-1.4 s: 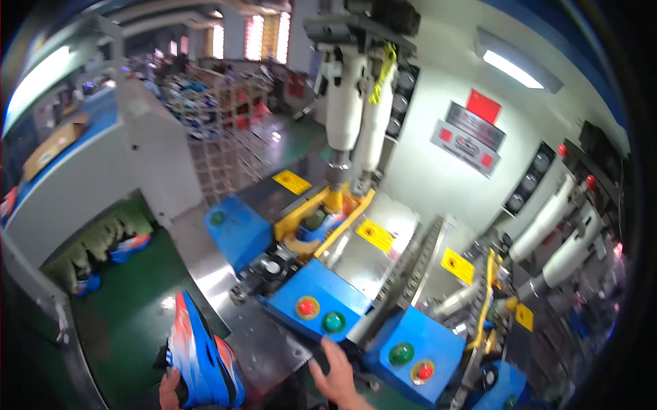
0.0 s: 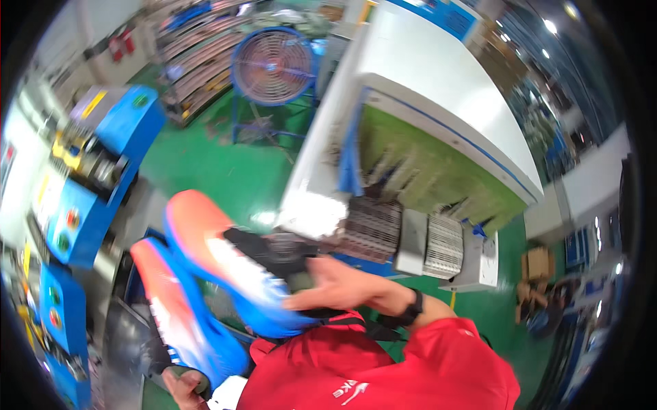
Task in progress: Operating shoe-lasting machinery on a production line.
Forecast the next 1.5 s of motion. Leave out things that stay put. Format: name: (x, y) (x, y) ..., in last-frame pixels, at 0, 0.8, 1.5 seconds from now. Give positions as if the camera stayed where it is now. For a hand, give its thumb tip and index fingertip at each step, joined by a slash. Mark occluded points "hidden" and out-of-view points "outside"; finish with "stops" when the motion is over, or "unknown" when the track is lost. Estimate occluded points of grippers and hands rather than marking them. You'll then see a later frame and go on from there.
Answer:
blue and coral sneaker: (185, 318) (398, 194) hidden
blue and coral sneaker: (244, 266) (461, 222) hidden
left hand: (191, 378)/(169, 338) (329, 283)/(324, 252) outside
right hand: (291, 311)/(268, 262) (374, 256)/(373, 238) outside

